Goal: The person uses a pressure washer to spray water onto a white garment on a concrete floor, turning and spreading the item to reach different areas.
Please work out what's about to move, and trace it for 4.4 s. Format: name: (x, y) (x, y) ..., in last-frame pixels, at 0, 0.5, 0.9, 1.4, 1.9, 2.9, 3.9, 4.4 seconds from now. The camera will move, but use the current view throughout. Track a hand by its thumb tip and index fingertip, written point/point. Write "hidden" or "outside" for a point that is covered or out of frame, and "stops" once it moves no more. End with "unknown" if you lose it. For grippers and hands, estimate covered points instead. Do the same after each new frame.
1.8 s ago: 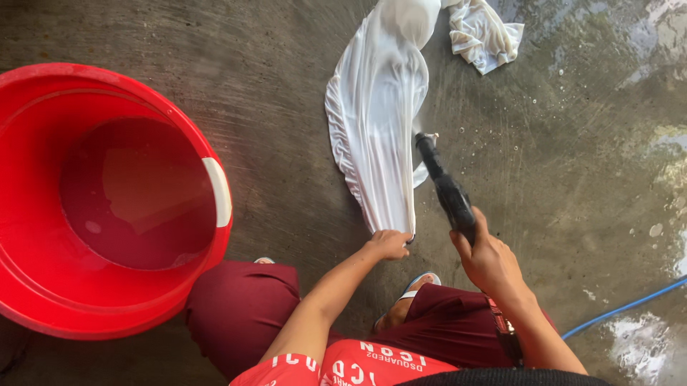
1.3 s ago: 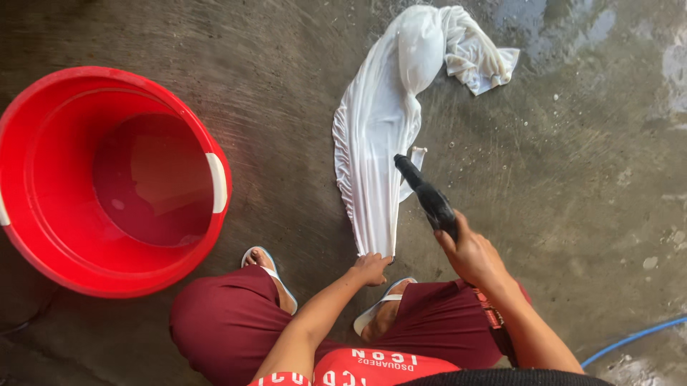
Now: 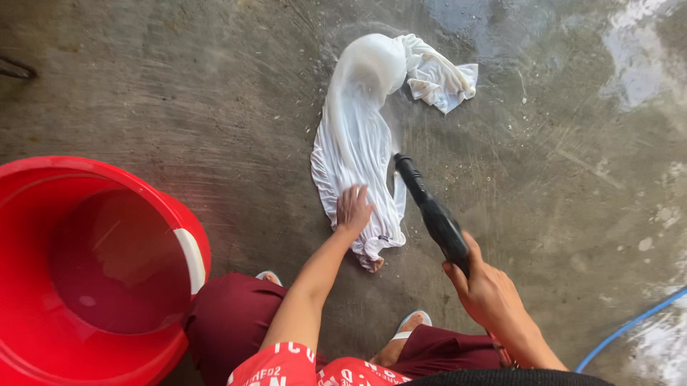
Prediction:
white garment: (360, 134) (361, 138) (365, 141) (367, 142) (368, 144) stops
black pressure washer gun: (438, 220) (400, 227) (404, 228) (402, 240) (400, 245) (391, 219) (400, 206) (418, 223)
left hand: (377, 208)/(370, 188) (385, 222)/(395, 212) (381, 218)/(376, 198) (378, 231)/(377, 205) (378, 233)/(378, 209) (374, 238)/(378, 214) stops
right hand: (449, 265)/(461, 232) (412, 270)/(425, 240) (413, 270)/(426, 242) (410, 282)/(423, 256) (409, 288)/(423, 260) (399, 258)/(412, 233) (405, 243)/(419, 221) (422, 263)/(438, 238)

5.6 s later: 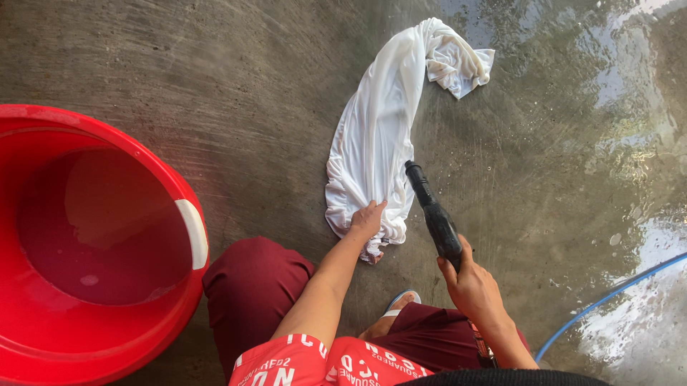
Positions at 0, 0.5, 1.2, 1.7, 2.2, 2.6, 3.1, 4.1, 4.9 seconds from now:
white garment: (378, 129) (380, 129) (386, 129) (389, 131) (392, 131) (391, 132) (395, 131) stops
black pressure washer gun: (438, 221) (434, 222) (428, 221) (428, 210) (434, 213) (441, 218) (446, 226) (439, 232) (426, 245)
left hand: (373, 219)/(385, 202) (379, 212)/(384, 199) (388, 209)/(396, 201) (387, 223)/(391, 221) (391, 217)/(389, 220) (393, 218)/(392, 223) (389, 214)/(392, 214) (394, 217)/(406, 211) (389, 227)/(400, 216)
right hand: (442, 261)/(455, 237) (440, 261)/(451, 236) (434, 259)/(449, 238) (434, 249)/(446, 227) (436, 247)/(452, 229) (445, 253)/(459, 236) (451, 263)/(465, 241) (444, 277)/(459, 250) (433, 292)/(446, 262)

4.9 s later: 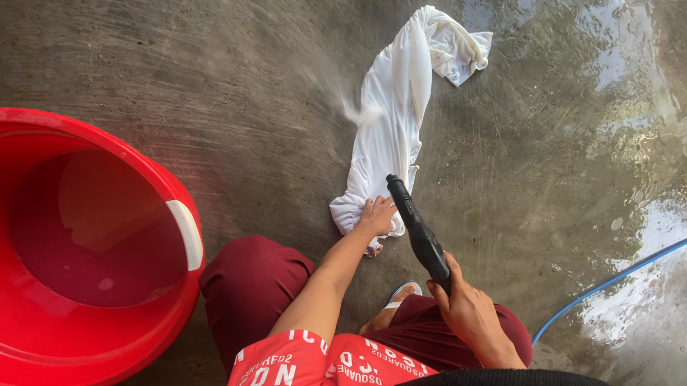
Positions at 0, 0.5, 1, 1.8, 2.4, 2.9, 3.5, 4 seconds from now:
black pressure washer gun: (423, 238) (430, 233) (410, 251) (418, 250) (433, 227) (430, 222) (415, 224) (409, 226)
left hand: (386, 220)/(398, 208) (387, 223)/(400, 202) (395, 223)/(398, 202) (386, 222)/(396, 205) (380, 215)/(395, 206) (381, 202)/(380, 197) (358, 198)/(358, 172) (358, 187)/(360, 174)
right hand: (431, 286)/(443, 255) (440, 277)/(450, 249) (425, 295)/(433, 265) (430, 291)/(440, 262) (441, 271)/(454, 245) (438, 264)/(447, 236) (422, 267)/(434, 239) (417, 273)/(430, 243)

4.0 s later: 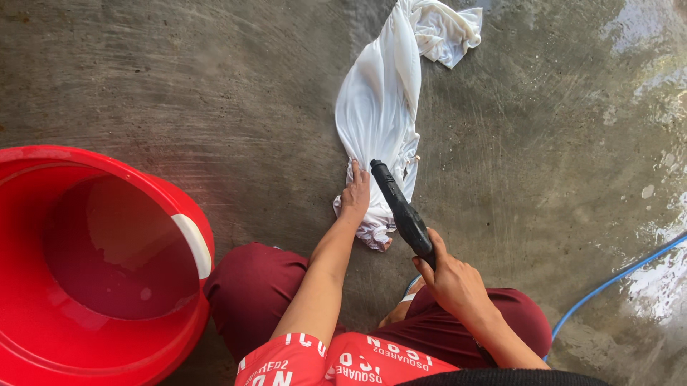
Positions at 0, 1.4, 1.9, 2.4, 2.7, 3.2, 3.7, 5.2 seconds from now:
white garment: (381, 113) (382, 114) (382, 115) (382, 116) (381, 117) (370, 120) (362, 123) (373, 125)
black pressure washer gun: (407, 218) (412, 210) (416, 220) (421, 210) (428, 212) (436, 213) (443, 221) (427, 217)
left hand: (361, 184)/(362, 170) (357, 175)/(364, 154) (358, 173)/(356, 146) (351, 173)/(362, 154) (346, 165)/(350, 160) (315, 168)/(319, 147) (373, 190)/(376, 171) (403, 228)/(414, 216)
right hand: (418, 263)/(430, 233) (422, 257)/(433, 224) (427, 268)/(439, 236) (430, 260)/(443, 227) (437, 256)/(448, 227) (444, 257)/(455, 227) (448, 271)/(465, 239) (438, 260)/(448, 230)

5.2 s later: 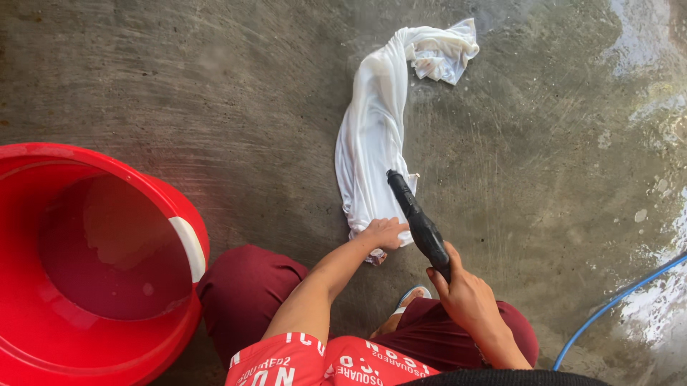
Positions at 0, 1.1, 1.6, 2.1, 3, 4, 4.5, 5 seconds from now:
white garment: (374, 134) (373, 135) (375, 136) (390, 136) (337, 116) (349, 107) (334, 83) (350, 110)
black pressure washer gun: (423, 228) (420, 231) (426, 228) (430, 222) (428, 216) (404, 230) (389, 226) (399, 250)
left hand: (399, 237)/(410, 225) (393, 256)/(403, 242) (376, 199)/(388, 183) (387, 196)/(397, 190) (292, 143)/(268, 132) (366, 176)/(368, 169) (354, 190)/(360, 168) (375, 199)/(359, 181)
right hand: (432, 272)/(444, 243) (430, 275)/(440, 246) (436, 277)/(446, 246) (437, 267)/(451, 238) (433, 267)/(450, 233) (414, 278)/(427, 244) (395, 267)/(408, 239) (407, 287)/(417, 256)

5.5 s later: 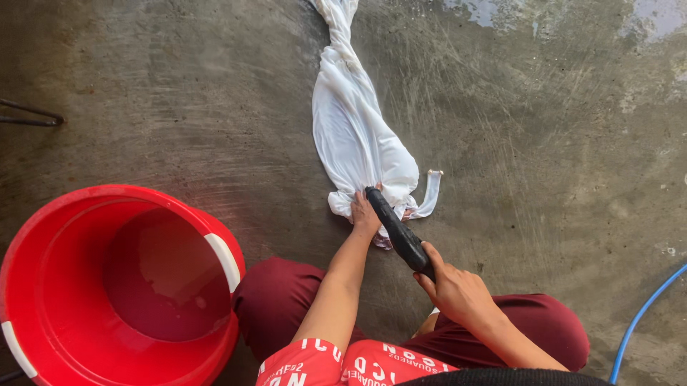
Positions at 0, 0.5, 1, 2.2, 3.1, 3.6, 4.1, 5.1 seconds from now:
black pressure washer gun: (404, 237) (402, 229) (401, 219) (401, 224) (411, 201) (426, 213) (422, 203) (403, 208)
left hand: (381, 211)/(369, 189) (382, 203)/(376, 191) (388, 210)/(378, 186) (384, 212)/(380, 194) (381, 210)/(383, 201) (402, 210)/(392, 207) (415, 222)/(411, 217) (407, 223)/(407, 216)
right hand: (417, 279)/(425, 244) (417, 271)/(426, 238) (415, 262)/(424, 230) (416, 271)/(425, 235) (424, 246)/(434, 214) (440, 250)/(451, 222) (435, 250)/(445, 216) (420, 246)/(427, 217)

